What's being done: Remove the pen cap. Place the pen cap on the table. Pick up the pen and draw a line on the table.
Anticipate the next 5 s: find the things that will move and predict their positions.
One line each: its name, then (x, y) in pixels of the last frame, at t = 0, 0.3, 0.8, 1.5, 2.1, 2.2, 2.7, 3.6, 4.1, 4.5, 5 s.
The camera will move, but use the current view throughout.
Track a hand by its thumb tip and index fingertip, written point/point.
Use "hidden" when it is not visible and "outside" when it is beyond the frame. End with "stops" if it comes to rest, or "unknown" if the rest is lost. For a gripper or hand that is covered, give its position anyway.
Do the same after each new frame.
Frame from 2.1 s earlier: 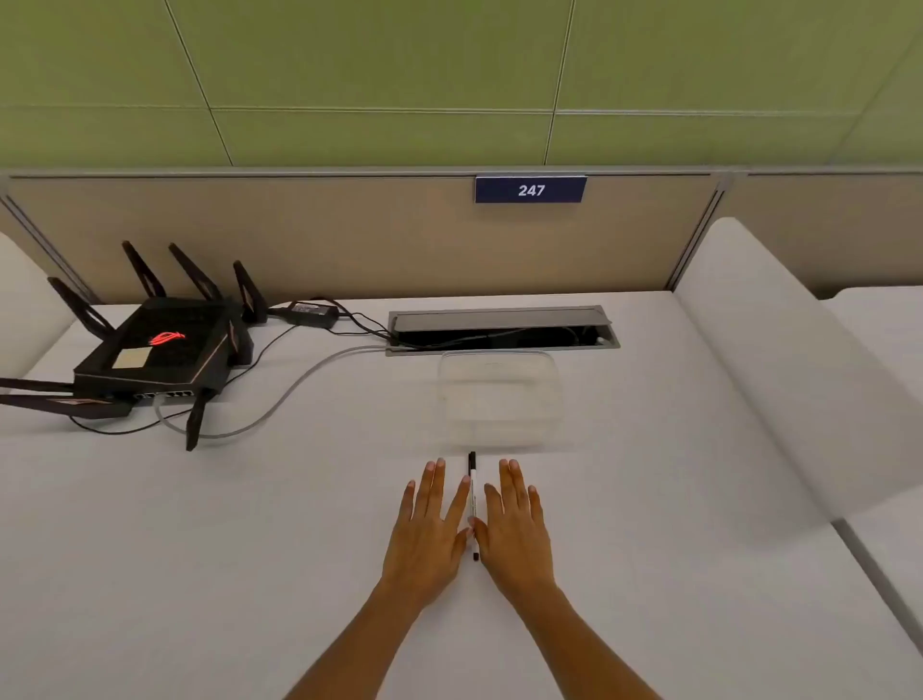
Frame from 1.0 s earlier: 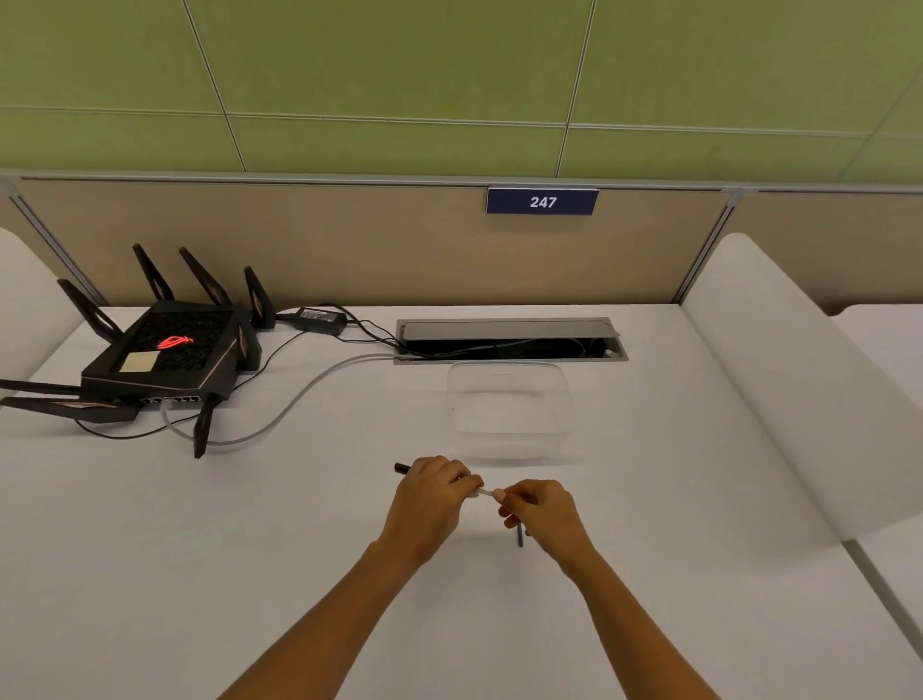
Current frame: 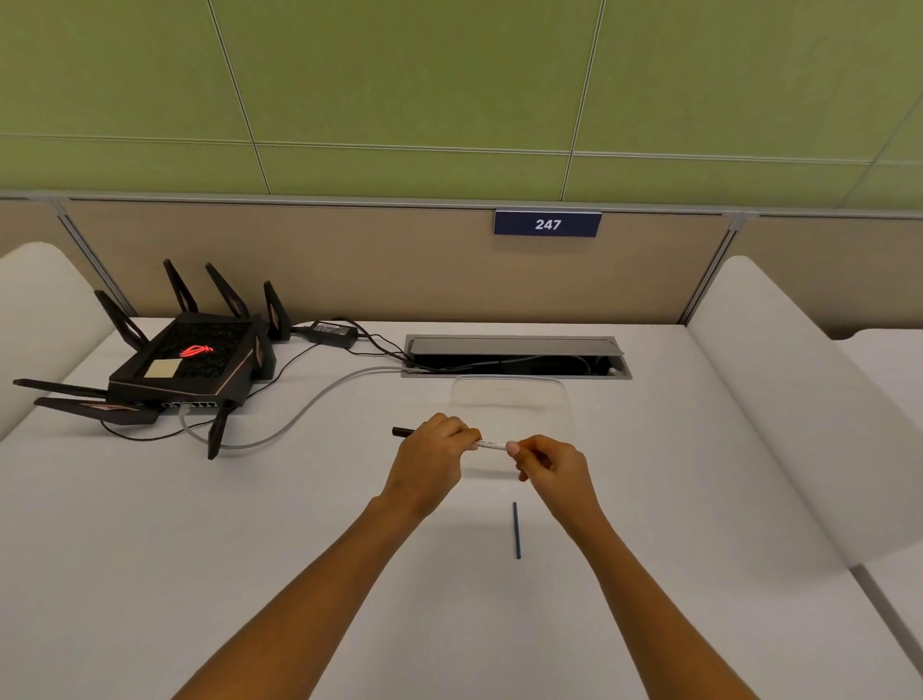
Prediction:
white pen with black cap: (454, 440) (459, 439) (455, 441) (447, 443) (448, 444) (446, 444) (447, 438) (421, 481) (448, 493) (456, 485) (474, 499)
small black pen end plug: hidden hidden hidden (510, 452) hidden hidden hidden (585, 550) stops
left hand: (459, 452)/(475, 443) (462, 450)/(478, 443) (458, 454)/(475, 446) (449, 456)/(466, 448) (454, 457)/(469, 448) (452, 456)/(467, 446) (453, 452)/(471, 443) (427, 511)/(442, 505) (436, 518)/(463, 518) (452, 517)/(470, 486) (442, 566)/(424, 510)
right hand: (513, 444)/(509, 459) (519, 446)/(515, 450) (518, 451)/(515, 450) (513, 443)/(505, 452) (509, 453)/(506, 451) (510, 447)/(507, 452) (511, 447)/(505, 449) (603, 571)/(596, 558) (475, 509)/(476, 503) (470, 522)/(474, 520) (474, 527)/(475, 525)

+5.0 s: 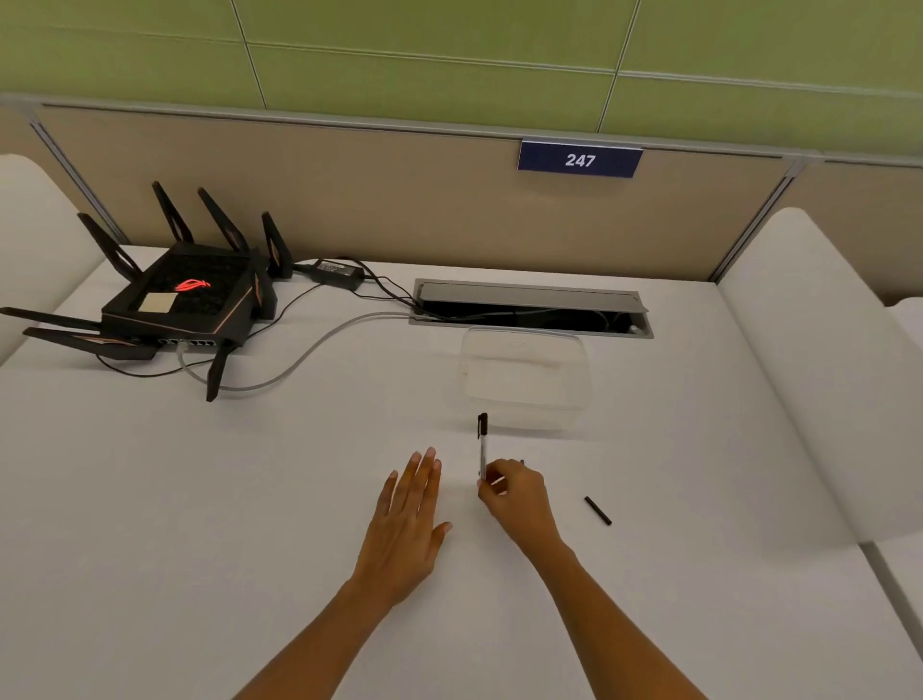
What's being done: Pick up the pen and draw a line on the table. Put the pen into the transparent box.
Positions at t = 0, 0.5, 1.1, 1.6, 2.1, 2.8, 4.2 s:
white pen with black cap: (482, 456) (481, 478) (489, 431) (458, 378) (425, 416) (385, 443) (414, 433)
thin blue pen refill: hidden hidden (470, 477) (456, 470) (456, 470) (459, 468) (490, 374)
left hand: (446, 522)/(430, 466) (444, 526)/(414, 487) (442, 518)/(414, 473) (439, 521)/(414, 471) (416, 450)/(412, 442) (390, 440)/(393, 446) (416, 429)/(421, 435)
right hand: (480, 484)/(481, 481) (479, 498)/(481, 496) (476, 464)/(476, 458) (453, 415)/(455, 411) (441, 451)/(442, 444) (460, 463)/(471, 465) (490, 374)/(498, 381)

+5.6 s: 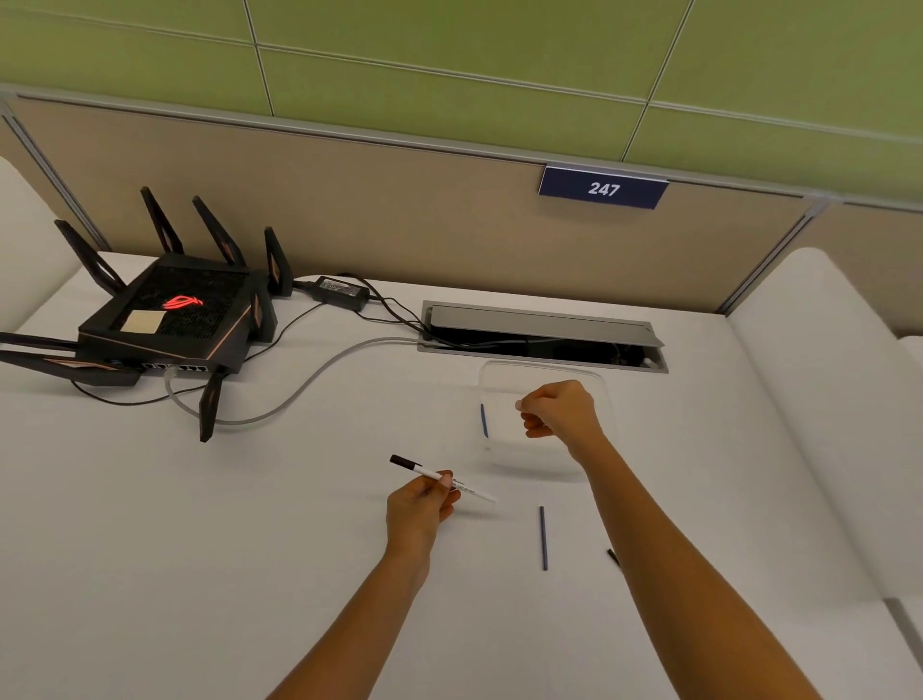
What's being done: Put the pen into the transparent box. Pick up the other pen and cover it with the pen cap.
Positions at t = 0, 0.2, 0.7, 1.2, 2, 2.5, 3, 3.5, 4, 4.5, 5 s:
white pen with black cap: (444, 479) (446, 486) (444, 500) (452, 494) (476, 488) (489, 498) (490, 500) (482, 503) (484, 499) (487, 492) (484, 485)
small black pen end plug: (616, 560) (616, 560) (616, 560) (616, 560) (616, 560) (616, 560) (616, 560) (616, 560) (611, 558) (568, 485) (556, 482)
thin blue pen refill: (544, 538) (544, 538) (543, 535) (544, 520) (556, 513) (570, 515) (567, 491) hidden hidden hidden hidden
left hand: (449, 480)/(452, 477) (451, 487)/(457, 484) (446, 500)/(455, 501) (454, 493)/(462, 493) (476, 488)/(484, 488) (488, 498)/(497, 499) (487, 500)/(500, 505) (483, 501)/(492, 507) (483, 497)/(491, 502) (487, 491)/(494, 496) (485, 483)/(497, 488)
right hand: (522, 408)/(526, 411) (538, 456)/(541, 460) (551, 539)/(555, 542) (546, 533)/(547, 533) (566, 530)/(562, 526) (570, 525)/(558, 517) (593, 511)/(586, 500) (644, 530)/(634, 520) (629, 569)/(623, 568) (585, 498)/(580, 495) (577, 495)/(567, 488)

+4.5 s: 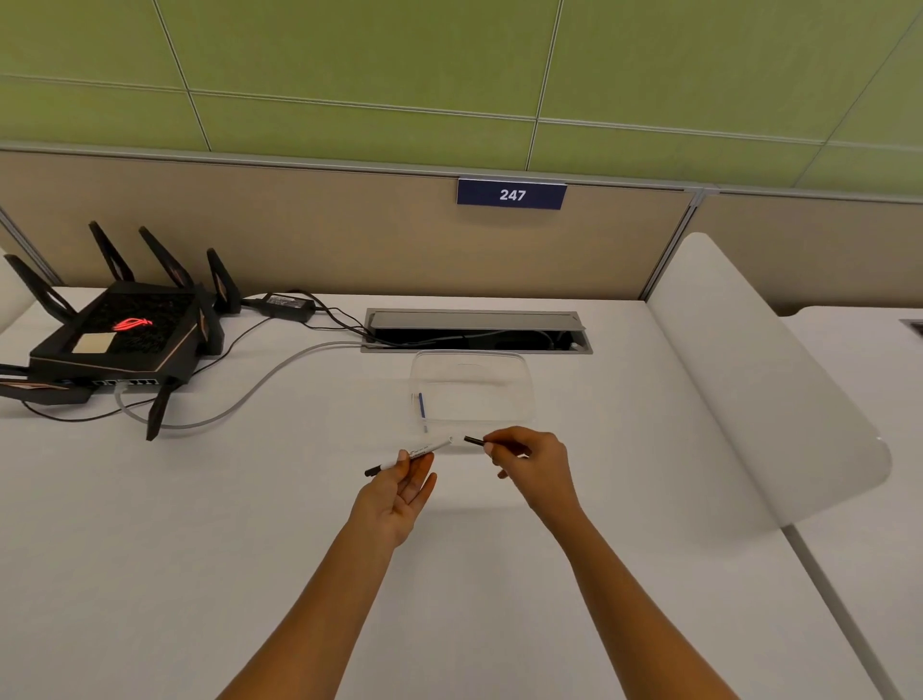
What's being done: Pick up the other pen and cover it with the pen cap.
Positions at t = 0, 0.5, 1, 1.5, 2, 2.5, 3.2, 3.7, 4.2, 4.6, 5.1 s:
white pen with black cap: (410, 456) (405, 449) (410, 440) (410, 439) (409, 437) (410, 436) (412, 438) (415, 440) (419, 442) (414, 445) (427, 445)
small black pen end plug: (477, 442) (467, 441) (471, 441) (474, 442) hidden hidden hidden (478, 449) (484, 451) (479, 456) (470, 489)
left hand: (409, 456)/(415, 459) (406, 448)/(417, 451) (409, 441)/(420, 439) (406, 437)/(418, 434) (404, 436)/(416, 432) (406, 437)/(418, 432) (410, 437)/(420, 431) (411, 440)/(421, 434) (415, 442)/(426, 436) (415, 447)/(422, 441) (430, 444)/(436, 446)
right hand: (489, 449)/(482, 444) (481, 446)/(472, 440) (473, 445)/(473, 431) (481, 431)/(473, 439) (473, 436)/(468, 441) (476, 436)/(470, 446) (478, 447)/(476, 441) (486, 447)/(480, 447) (500, 447)/(490, 449) (491, 457)/(481, 458) (476, 469)/(470, 472)

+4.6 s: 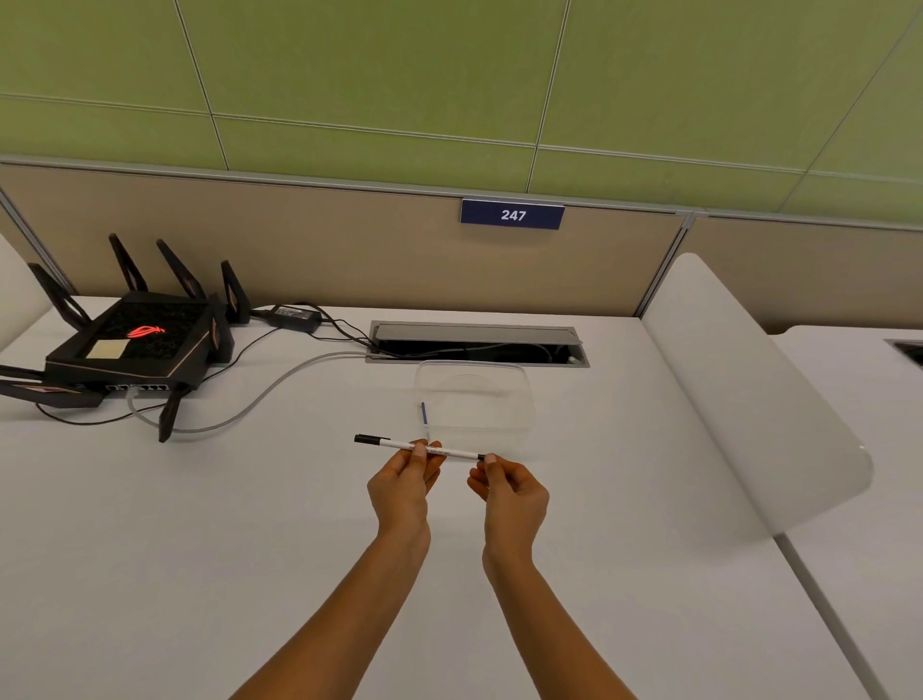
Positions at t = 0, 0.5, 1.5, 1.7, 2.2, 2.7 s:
white pen with black cap: (420, 447) (431, 447) (454, 500) (450, 507) stops
small black pen end plug: (482, 458) (473, 490) (457, 551) (450, 558) stops
left hand: (420, 449)/(427, 445) (434, 447)/(439, 449) (455, 493)/(451, 498) (453, 503)/(448, 506) (449, 509)/(445, 515) (446, 507)/(440, 515)
right hand: (493, 459)/(484, 459) (478, 472)/(472, 474) (454, 505)/(451, 513) (452, 514)/(450, 524) (454, 519)/(447, 522) (457, 516)/(454, 526)

